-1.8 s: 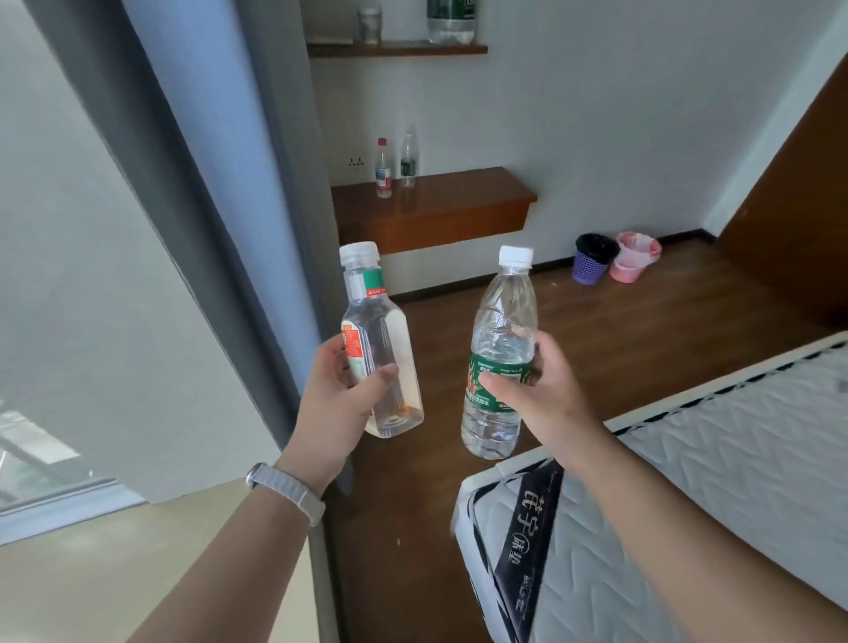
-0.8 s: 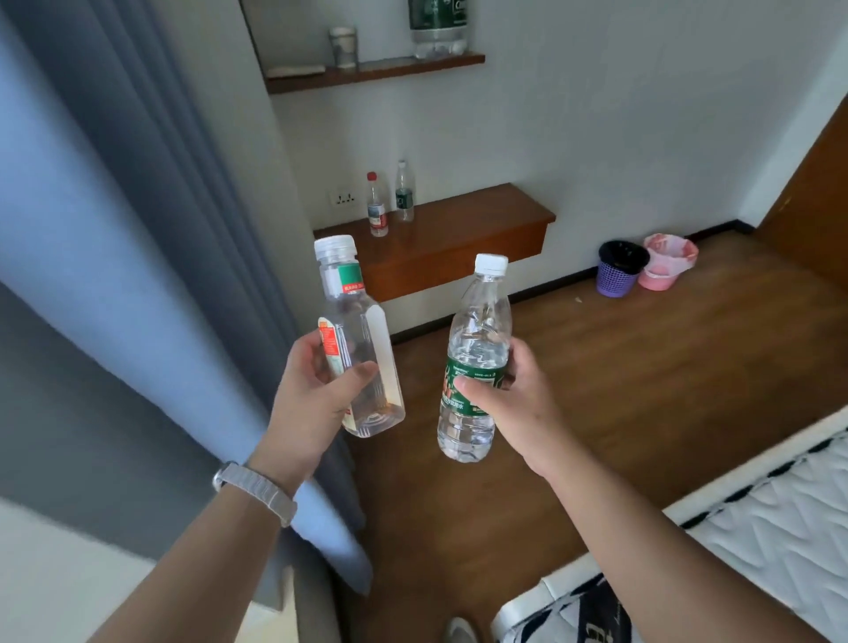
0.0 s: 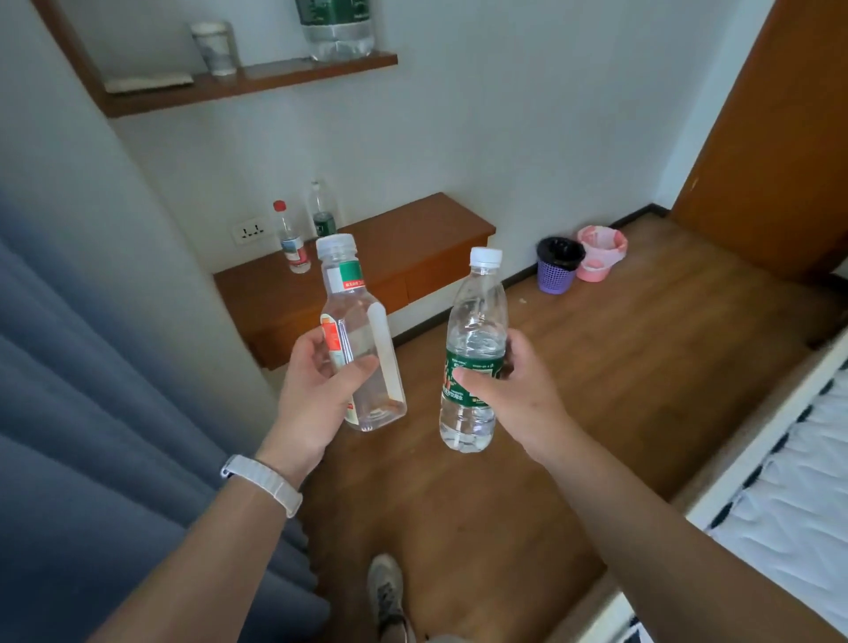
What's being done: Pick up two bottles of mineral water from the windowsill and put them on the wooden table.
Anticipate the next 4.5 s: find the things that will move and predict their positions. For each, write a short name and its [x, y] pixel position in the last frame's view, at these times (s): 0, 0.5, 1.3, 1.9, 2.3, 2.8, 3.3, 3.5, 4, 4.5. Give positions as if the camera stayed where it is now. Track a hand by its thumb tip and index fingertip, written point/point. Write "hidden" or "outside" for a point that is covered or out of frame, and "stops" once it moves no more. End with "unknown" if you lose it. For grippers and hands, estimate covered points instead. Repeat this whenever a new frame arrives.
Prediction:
square clear bottle with white cap: [360, 337] [344, 248] [320, 216] [382, 170] [374, 178] [360, 188] [365, 205] [362, 211] [363, 225] [359, 209]
green-label water bottle with white cap: [474, 353] [434, 268] [390, 214] [441, 161] [433, 172] [408, 178] [394, 193] [392, 194] [392, 209] [390, 207]
left hand: [375, 351]/[340, 325] [348, 253]/[333, 238] [326, 220]/[311, 209] [390, 169]/[373, 159] [381, 176]/[367, 171] [368, 187]/[356, 184] [373, 209]/[360, 200] [372, 217]/[357, 206] [373, 227]/[353, 217] [371, 199]/[351, 204]
right hand: [452, 375]/[475, 333] [408, 275]/[434, 252] [371, 222]/[388, 203] [430, 162]/[442, 150] [423, 171]/[432, 160] [398, 179]/[406, 168] [386, 194]/[393, 180] [384, 196]/[391, 181] [384, 212]/[392, 196] [388, 209]/[387, 197]

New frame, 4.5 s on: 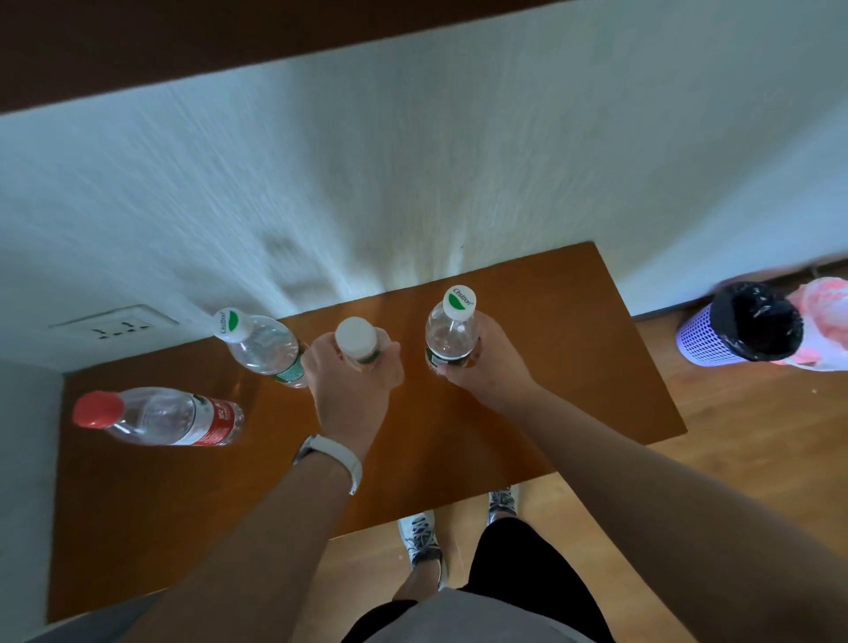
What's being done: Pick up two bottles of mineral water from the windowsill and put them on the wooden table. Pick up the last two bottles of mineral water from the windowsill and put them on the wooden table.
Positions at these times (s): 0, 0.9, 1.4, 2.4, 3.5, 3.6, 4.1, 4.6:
green-label water bottle with white cap: [452, 331] [445, 335] [442, 333] [441, 346] stops
left hand: [399, 346]/[348, 333] [380, 366]/[358, 332] [372, 366]/[357, 333] [360, 377]/[340, 328] [402, 459]/[369, 402] [419, 499]/[379, 437] outside unknown
right hand: [438, 368]/[449, 320] [430, 372]/[448, 322] [427, 370]/[444, 323] [439, 383]/[462, 326] [539, 384]/[505, 318] [553, 414]/[511, 349] outside/[376, 642] unknown

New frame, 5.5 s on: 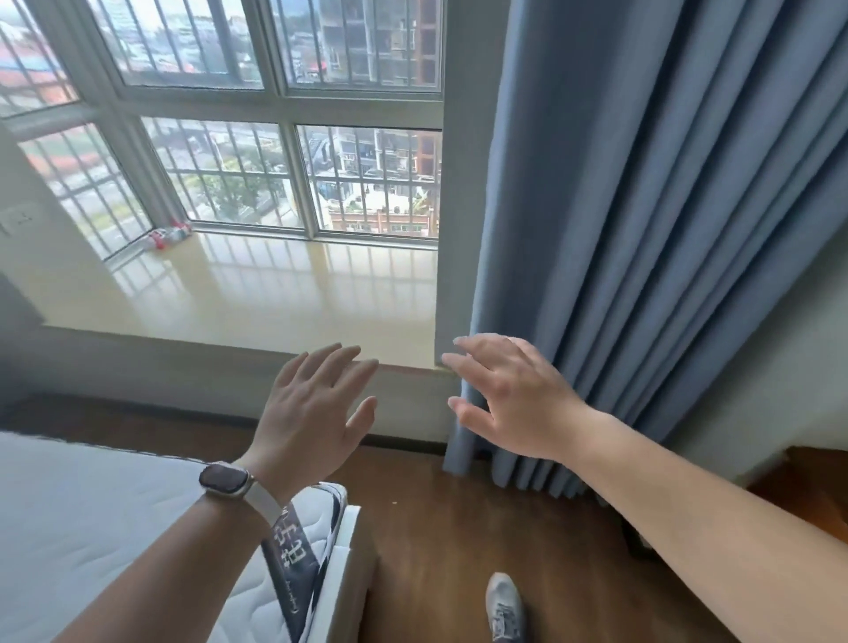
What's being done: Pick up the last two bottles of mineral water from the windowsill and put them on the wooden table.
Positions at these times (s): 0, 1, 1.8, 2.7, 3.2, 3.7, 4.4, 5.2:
left hand: [368, 400]/[367, 366] [369, 274]/[355, 259] [307, 243]/[295, 237] [173, 234]/[157, 235] [106, 222]/[87, 224] [5, 245]/outside outside [19, 184]/[16, 183]
right hand: [455, 399]/[453, 364] [430, 252]/[416, 244] [350, 223]/[342, 218] [204, 208]/[193, 209] [145, 200]/[130, 199] [50, 210]/[43, 211] [5, 209]/[4, 207] [51, 180]/[58, 180]

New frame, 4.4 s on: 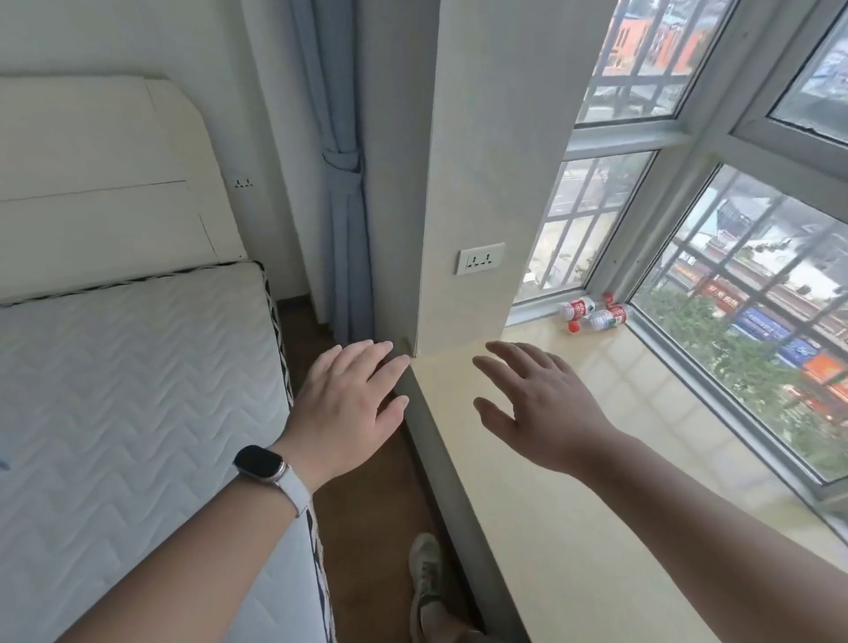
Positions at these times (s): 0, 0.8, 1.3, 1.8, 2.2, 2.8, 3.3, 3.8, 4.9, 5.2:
red-label water bottle with red cap: [583, 308] [583, 308] [583, 308] [583, 308] [586, 306] [583, 315] [597, 305] [638, 274] [716, 265] [745, 330]
red-label water bottle with red cap: [602, 320] [602, 320] [602, 320] [602, 320] [602, 320] [601, 324] [619, 320] [673, 284] [697, 293] [713, 369]
left hand: [397, 396]/[396, 365] [525, 262]/[522, 250] [588, 257]/[585, 254] [594, 281]/[594, 278] [588, 300]/[584, 300] [590, 313]/[581, 313] [604, 304]/[596, 299] [640, 271]/[636, 263] [676, 248]/[699, 241] [691, 308]/[726, 302]
right hand: [482, 401]/[484, 368] [567, 274]/[570, 266] [618, 282]/[625, 285] [611, 301]/[621, 307] [603, 310]/[617, 313] [601, 312]/[610, 323] [617, 308]/[629, 314] [667, 270]/[686, 277] [688, 270]/[735, 287] [708, 345]/[763, 367]

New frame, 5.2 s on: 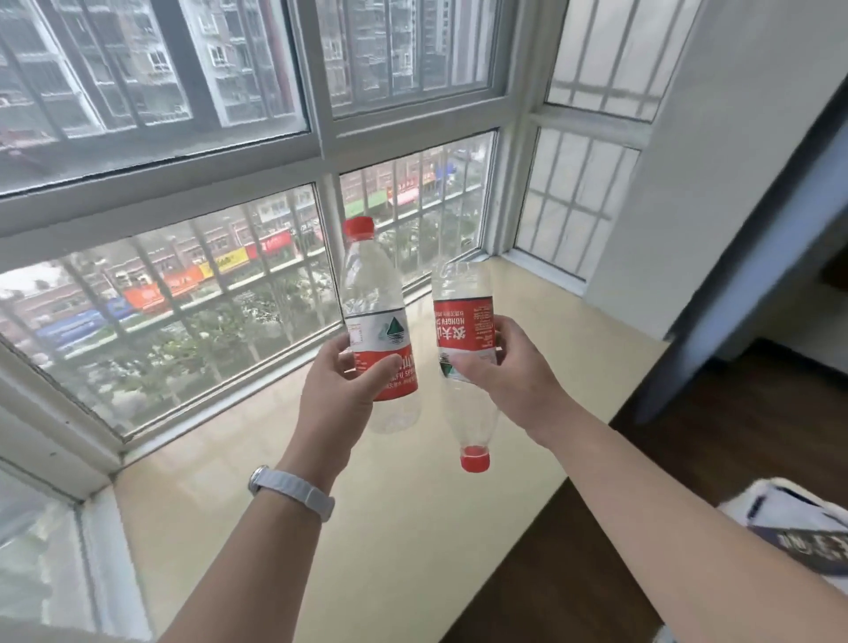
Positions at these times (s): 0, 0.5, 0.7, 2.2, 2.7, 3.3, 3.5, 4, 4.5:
red-label water bottle with red cap: [379, 329] [627, 289] [710, 285] outside outside outside outside outside outside
red-label water bottle with red cap: [466, 358] [744, 331] [826, 329] outside outside outside outside outside outside
left hand: [402, 364]/[374, 335] [658, 322]/[609, 296] [736, 317]/[692, 291] outside outside outside outside outside outside
right hand: [451, 357]/[466, 325] [731, 317]/[737, 298] [805, 316]/[822, 298] outside outside outside outside outside outside

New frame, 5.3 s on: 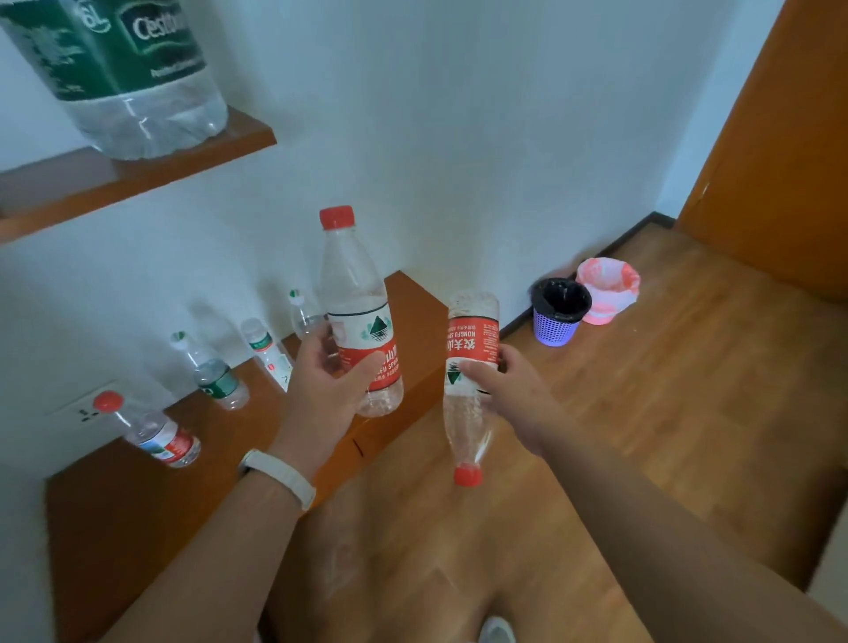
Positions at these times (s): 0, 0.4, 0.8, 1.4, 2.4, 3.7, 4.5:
red-label water bottle with red cap: [359, 316] [384, 295] [369, 275] [360, 297] [348, 320] stops
red-label water bottle with red cap: [470, 383] [489, 348] [462, 294] [424, 299] [408, 304] [386, 280] [387, 293]
left hand: [381, 355]/[351, 317] [405, 324]/[378, 298] [391, 293]/[364, 278] [382, 314]/[356, 303] [373, 320]/[341, 323] [369, 308]/[340, 320] [366, 315]/[340, 316]
right hand: [457, 364]/[470, 351] [477, 329]/[486, 322] [447, 282]/[458, 276] [407, 289]/[418, 290] [400, 296]/[409, 294] [381, 295]/[383, 274] [383, 312]/[382, 288]

